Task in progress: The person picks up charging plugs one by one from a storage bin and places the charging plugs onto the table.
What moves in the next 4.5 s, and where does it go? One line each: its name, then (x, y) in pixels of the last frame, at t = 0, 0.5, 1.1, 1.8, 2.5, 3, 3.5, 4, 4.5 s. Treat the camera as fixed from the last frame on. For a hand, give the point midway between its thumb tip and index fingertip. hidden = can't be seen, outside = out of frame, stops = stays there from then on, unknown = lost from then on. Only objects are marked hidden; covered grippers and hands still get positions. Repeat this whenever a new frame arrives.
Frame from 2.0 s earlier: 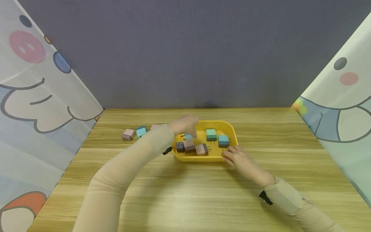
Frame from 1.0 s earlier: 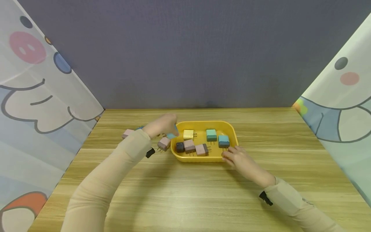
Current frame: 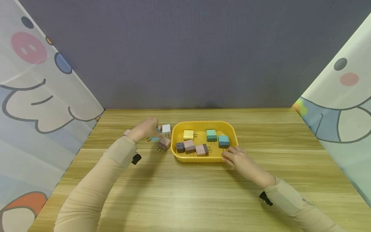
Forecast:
light blue charging plug: (155, 139) (151, 140) (151, 142) (149, 146) stops
left hand: (156, 137) (152, 137) (151, 140) (150, 145) (151, 145) (150, 144) (151, 144) (154, 138) (162, 135)

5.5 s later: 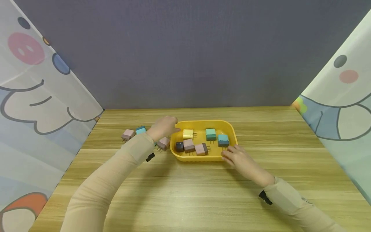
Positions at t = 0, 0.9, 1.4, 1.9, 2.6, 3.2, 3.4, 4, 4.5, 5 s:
pink and gray charging plug: (201, 149) (201, 149) (201, 149) (201, 149) (201, 149) (202, 151) (202, 151) (201, 148) (200, 144) (197, 140)
left hand: (177, 129) (196, 137) (203, 145) (208, 149) (207, 152) (204, 155) (204, 155) (204, 152) (201, 147) (199, 144)

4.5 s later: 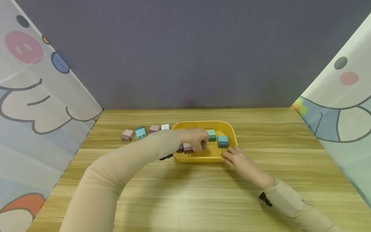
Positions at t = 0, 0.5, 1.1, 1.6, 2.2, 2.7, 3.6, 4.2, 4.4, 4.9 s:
pink and gray charging plug: (199, 145) (197, 141) (188, 137) (176, 135) (163, 133) (151, 132) (139, 134) (135, 139) (134, 141) (134, 147)
left hand: (201, 148) (198, 145) (190, 143) (178, 140) (164, 139) (153, 138) (139, 138) (134, 142) (133, 144) (133, 147)

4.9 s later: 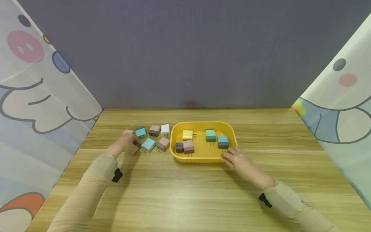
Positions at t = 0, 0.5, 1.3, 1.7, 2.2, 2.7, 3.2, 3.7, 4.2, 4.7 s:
left hand: (133, 147) (134, 146) (135, 144) (140, 140) (148, 135) (156, 131) (168, 129) (180, 128) (190, 128) (200, 127)

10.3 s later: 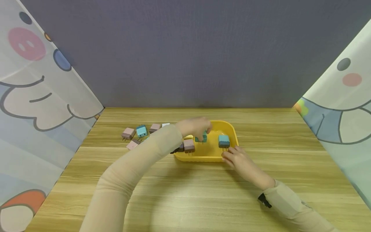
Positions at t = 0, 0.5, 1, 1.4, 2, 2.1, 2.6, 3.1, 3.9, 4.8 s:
green charging plug: (201, 137) (193, 137) (184, 136) (176, 133) (163, 133) (160, 133) (151, 134) (143, 135) (129, 140) (119, 144)
left hand: (205, 139) (196, 139) (186, 139) (176, 137) (162, 137) (159, 137) (150, 139) (142, 140) (128, 144) (116, 146)

